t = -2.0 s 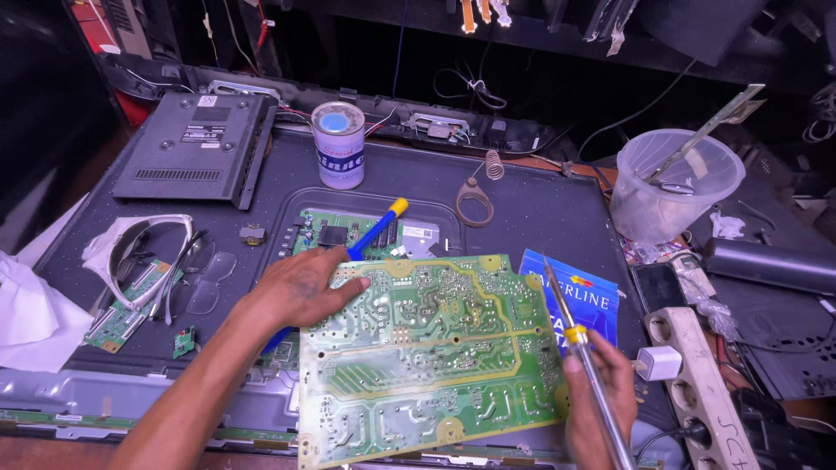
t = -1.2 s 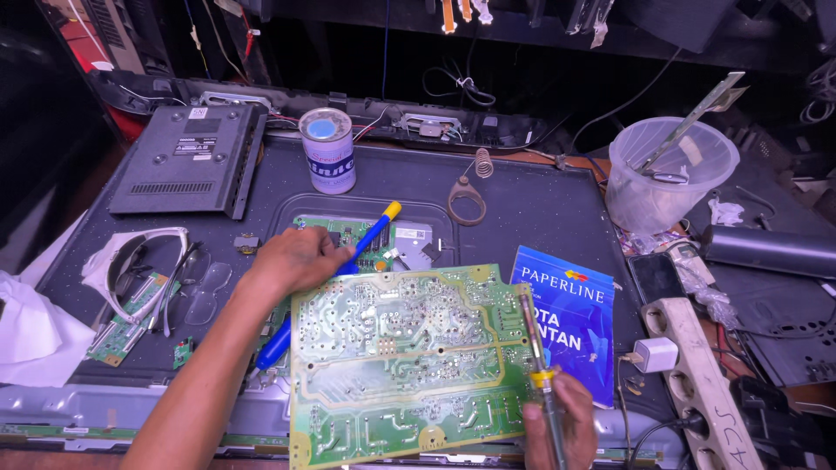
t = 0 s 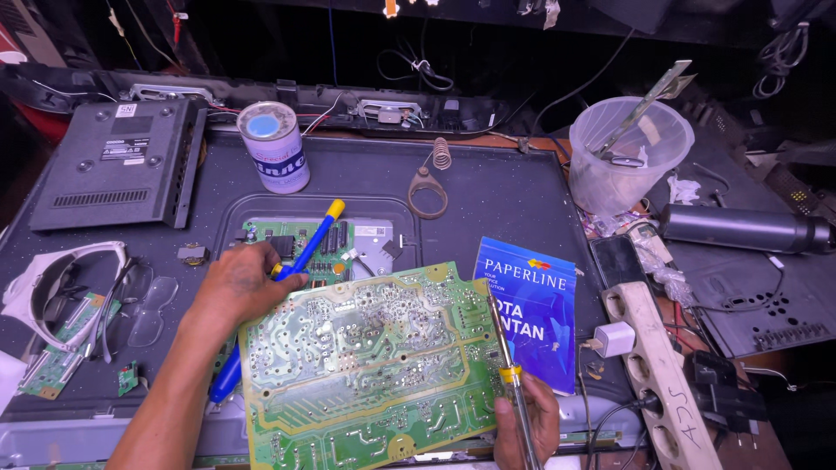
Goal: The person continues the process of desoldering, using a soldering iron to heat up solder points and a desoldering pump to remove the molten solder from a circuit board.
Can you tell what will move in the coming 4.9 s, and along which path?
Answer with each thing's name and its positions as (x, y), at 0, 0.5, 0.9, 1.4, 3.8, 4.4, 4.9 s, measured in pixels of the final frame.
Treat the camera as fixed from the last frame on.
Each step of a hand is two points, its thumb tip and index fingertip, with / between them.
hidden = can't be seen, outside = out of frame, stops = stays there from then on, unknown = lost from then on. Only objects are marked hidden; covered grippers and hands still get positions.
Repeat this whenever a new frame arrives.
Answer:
large green circuit board: (372, 366) (368, 375) (370, 386) (365, 397) (297, 341) stops
soldering iron with yellow collar: (511, 375) (511, 375) (515, 368) (512, 354) (480, 338) (414, 356) (504, 363)
blue and yellow desoldering pump: (278, 281) (262, 243) (234, 281) (222, 385) hidden hidden (334, 436)
left hand: (306, 278)/(277, 271) (281, 245)/(263, 218) (278, 301)/(237, 257) (267, 394)/(220, 383) unknown
right hand: (500, 401)/(524, 381) (500, 403)/(527, 381) (504, 395)/(527, 371) (499, 378)/(530, 355) (488, 374)/(496, 331) (420, 392)/(426, 352) (492, 388)/(525, 363)

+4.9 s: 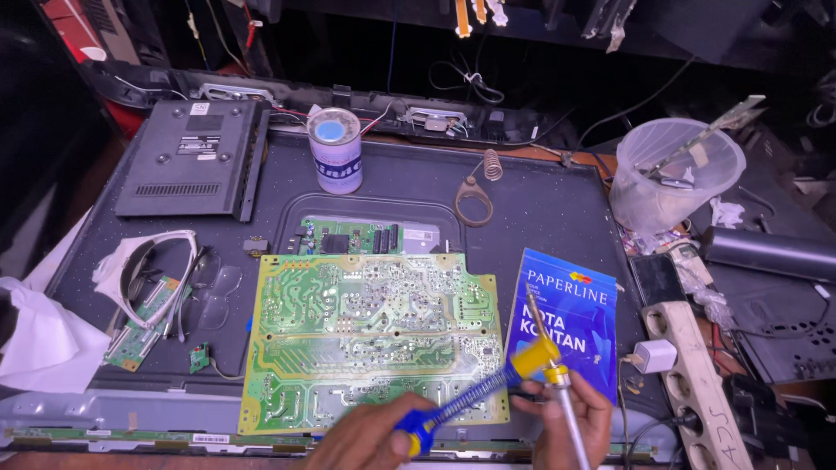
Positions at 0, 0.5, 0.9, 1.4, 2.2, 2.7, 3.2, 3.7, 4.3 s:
soldering iron with yellow collar: (556, 373) (480, 382) (479, 380) (478, 379) (481, 377) (482, 377) (481, 379) (482, 380) (518, 387)
blue and yellow desoldering pump: (415, 430) (396, 227) (413, 228) (416, 230) (416, 233) (417, 233) (429, 245) (433, 251) (416, 263)
left hand: (400, 441)/(437, 429) (399, 250)/(412, 203) (418, 248)/(431, 205) (419, 251)/(434, 208) (417, 255)/(432, 209) (419, 255)/(434, 209) (431, 269)/(444, 220) (435, 277)/(450, 226) (420, 295)/(435, 238)
right hand: (546, 397)/(576, 375) (473, 412)/(493, 381) (475, 408)/(490, 382) (476, 409)/(493, 381) (477, 404)/(492, 376) (481, 406)/(494, 377) (479, 409)/(494, 381) (479, 408)/(495, 379) (514, 409)/(530, 388)

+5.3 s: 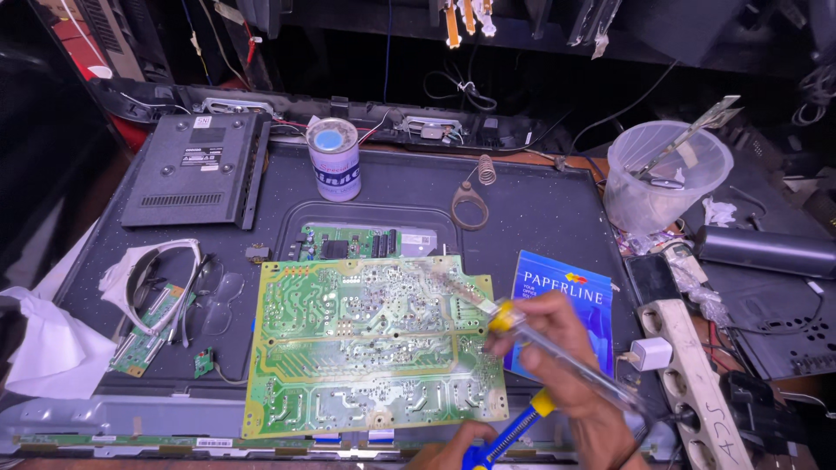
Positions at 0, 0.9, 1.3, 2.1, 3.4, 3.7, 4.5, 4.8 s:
soldering iron with yellow collar: (504, 317) (575, 305) (484, 383) (473, 378) (492, 382) (521, 381) (514, 342) (493, 358)
blue and yellow desoldering pump: (477, 460) (459, 461) (396, 304) (405, 238) (436, 286) (388, 277) (490, 412) (517, 447)
left hand: outside/(492, 441) outside/(487, 444) (390, 315)/(424, 277) (409, 252)/(411, 206) (452, 317)/(448, 257) (391, 314)/(405, 252) unknown
right hand: (522, 361)/(517, 313) (571, 322)/(594, 300) (481, 406)/(497, 382) (470, 407)/(484, 380) (488, 402)/(501, 388) (518, 400)/(533, 379) (534, 388)/(527, 347) (513, 388)/(511, 346)

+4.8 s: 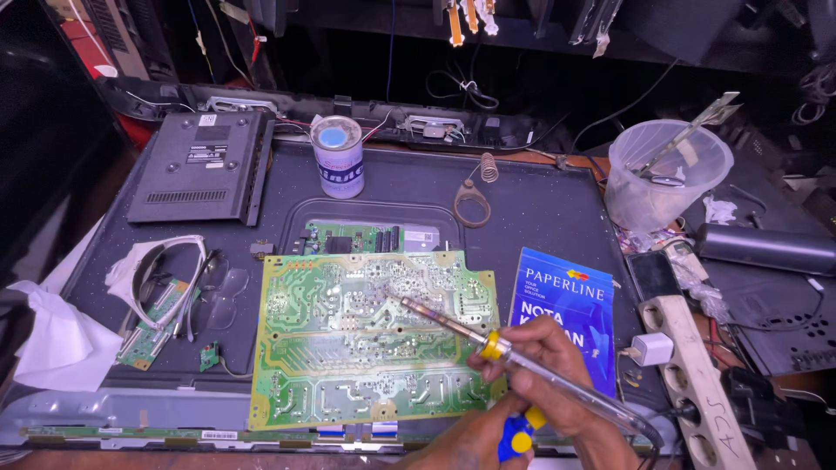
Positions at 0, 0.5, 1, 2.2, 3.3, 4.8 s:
soldering iron with yellow collar: (494, 346) (585, 318) (477, 381) (475, 380) (478, 379) (481, 377)
blue and yellow desoldering pump: (516, 437) (445, 444) (385, 241) (401, 240) stops
left hand: (524, 453)/(535, 406) (471, 465)/(474, 437) (372, 254)/(392, 213) (400, 260)/(409, 212) stops
right hand: (514, 375)/(511, 335) (578, 346)/(595, 318) (474, 409)/(489, 386) (471, 405)/(485, 382) (477, 401)/(484, 382) (482, 400)/(489, 379)

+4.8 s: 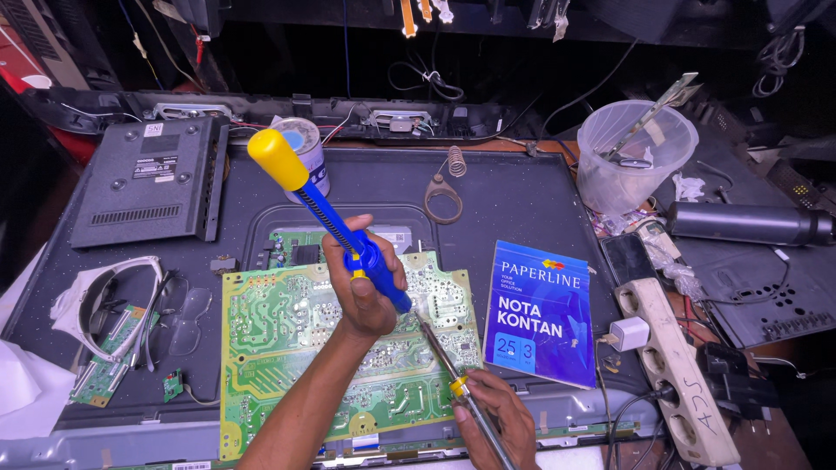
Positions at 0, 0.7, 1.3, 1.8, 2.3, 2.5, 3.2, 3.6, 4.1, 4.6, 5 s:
soldering iron with yellow collar: (460, 385) (462, 385) (472, 395) (531, 364) (506, 341) (470, 340) (533, 325) (466, 383) (458, 387) stops
blue and yellow desoldering pump: (362, 257) (370, 263) (407, 297) (386, 352) (474, 465) outside (418, 455) (292, 293) (348, 249) (349, 250) (355, 251)
left hand: (359, 285)/(367, 226) (365, 291)/(373, 229) (418, 320)/(424, 275) (375, 377)/(412, 319) outside/(472, 439) outside/(483, 447) (439, 462)/(436, 424) (287, 302)/(308, 266) (365, 245)/(355, 215) (371, 246)/(356, 218) (377, 249)/(361, 219)
right hand: (462, 409)/(468, 386) (460, 411)/(469, 386) (473, 416)/(479, 400) (529, 388)/(547, 361) (525, 376)/(521, 333) (484, 371)/(480, 331) (532, 349)/(544, 323) (463, 407)/(474, 381) stops

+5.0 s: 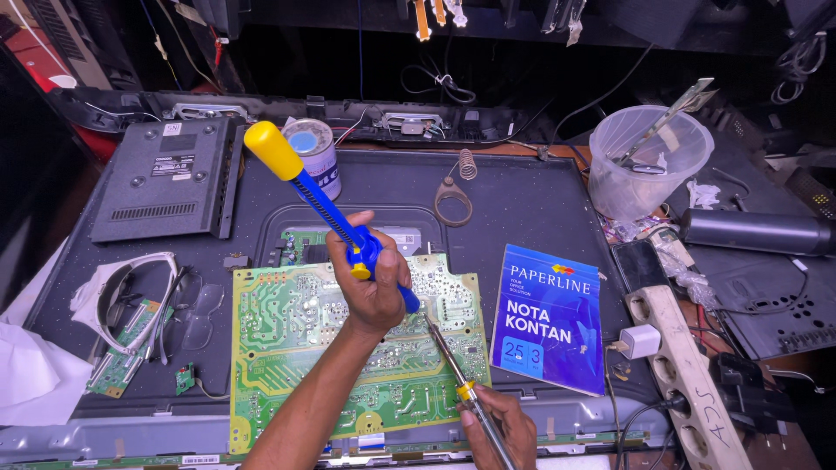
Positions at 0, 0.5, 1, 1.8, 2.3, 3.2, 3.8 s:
soldering iron with yellow collar: (466, 390) (466, 390) (467, 387) (467, 388) (465, 390) (466, 387) (495, 388)
blue and yellow desoldering pump: (364, 251) (369, 252) (366, 250) (371, 253) (368, 254) (386, 262) (365, 291)
left hand: (387, 249)/(371, 219) (391, 249)/(375, 220) (390, 249)/(375, 219) (395, 254)/(378, 222) (393, 254)/(377, 223) (382, 289)/(388, 232) (379, 324)/(364, 258)
right hand: (465, 415)/(475, 390) (465, 416)/(475, 389) (466, 414)/(476, 388) (467, 414)/(476, 390) (466, 414)/(474, 392) (464, 411)/(472, 390) (497, 409)/(509, 387)

